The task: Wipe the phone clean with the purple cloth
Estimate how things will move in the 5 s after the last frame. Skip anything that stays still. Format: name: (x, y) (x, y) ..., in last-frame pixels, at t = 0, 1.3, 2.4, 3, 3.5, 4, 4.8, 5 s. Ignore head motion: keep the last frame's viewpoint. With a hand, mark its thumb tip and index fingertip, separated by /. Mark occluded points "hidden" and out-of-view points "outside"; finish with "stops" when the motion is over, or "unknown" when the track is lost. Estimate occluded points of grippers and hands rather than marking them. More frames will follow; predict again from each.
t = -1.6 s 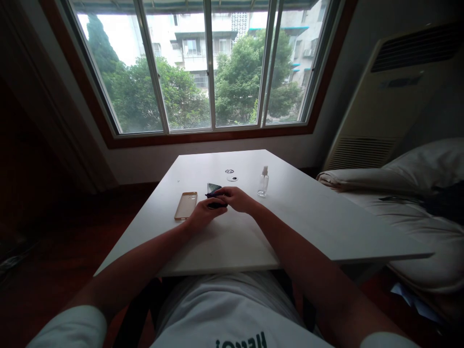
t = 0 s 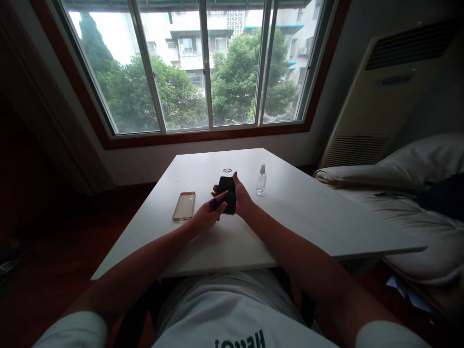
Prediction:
smartphone with cream back: (227, 195) (228, 197) (233, 194) (234, 194) (235, 193) (233, 195) (236, 193) (238, 191)
purple cloth: (215, 204) (199, 196) (229, 205) (230, 203) (231, 204) (231, 204) (232, 209) (233, 209)
left hand: (226, 203)/(227, 195) (197, 184)/(200, 192) (223, 211)/(234, 196) (226, 211)/(234, 194) (231, 215)/(239, 198) (236, 222)/(234, 197) (236, 223)/(237, 198) (236, 221)/(238, 197)
right hand: (236, 172)/(222, 183) (239, 176)/(226, 186) (241, 174)/(232, 184) (242, 173)/(234, 182) (242, 172)/(234, 181) (243, 174)/(231, 185) (249, 179)/(234, 183) (253, 176)/(237, 179)

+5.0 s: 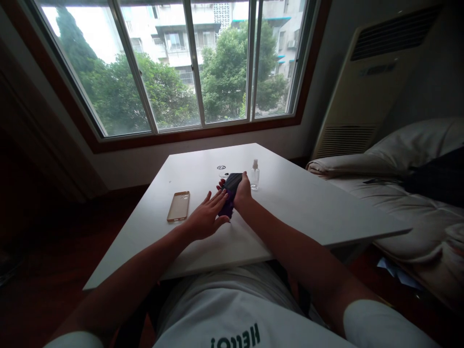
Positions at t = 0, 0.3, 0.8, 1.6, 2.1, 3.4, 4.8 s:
smartphone with cream back: (231, 188) (231, 189) (234, 187) (231, 186) (228, 190) (224, 193) (223, 193)
purple cloth: (226, 207) (223, 207) (222, 201) (221, 202) (215, 205) (203, 199) (220, 202)
left hand: (230, 218)/(230, 194) (226, 211)/(224, 192) (226, 210)/(222, 191) (219, 203)/(222, 190) (213, 197)/(217, 194) (200, 185)/(203, 187) (231, 226)/(225, 194)
right hand: (245, 172)/(230, 176) (245, 174)/(229, 178) (249, 171)/(234, 174) (249, 170)/(233, 174) (244, 173)/(228, 176) (241, 175)/(225, 180) (234, 177)/(219, 183)

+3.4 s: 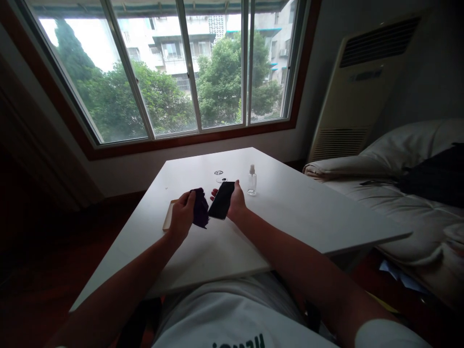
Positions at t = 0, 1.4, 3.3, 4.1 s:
smartphone with cream back: (221, 200) (220, 200) (209, 211) (207, 209)
purple cloth: (199, 208) (217, 211) (209, 202) (210, 200)
left hand: (195, 193)/(199, 195) (228, 235)/(222, 202) (212, 209)/(213, 206) (203, 201)/(211, 204)
right hand: (238, 181)/(222, 186) (231, 184)/(216, 190) (216, 175)/(222, 167) (211, 214)/(205, 194)

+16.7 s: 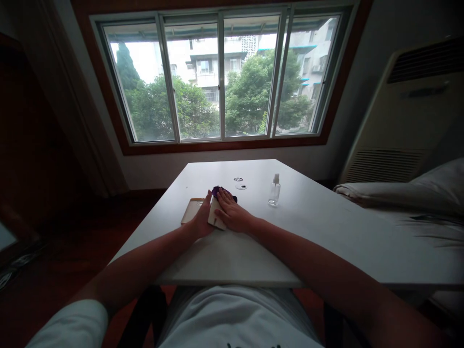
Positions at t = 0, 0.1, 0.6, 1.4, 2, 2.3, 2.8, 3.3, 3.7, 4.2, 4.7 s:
right hand: (215, 211)/(217, 193) (218, 206)/(220, 189) (215, 216)/(206, 199) (212, 220)/(207, 200) (221, 202)/(223, 189) (212, 222)/(209, 199) (214, 219)/(211, 205) (217, 210)/(220, 195) (213, 218)/(211, 195) (217, 210)/(220, 191) (218, 207)/(219, 192)

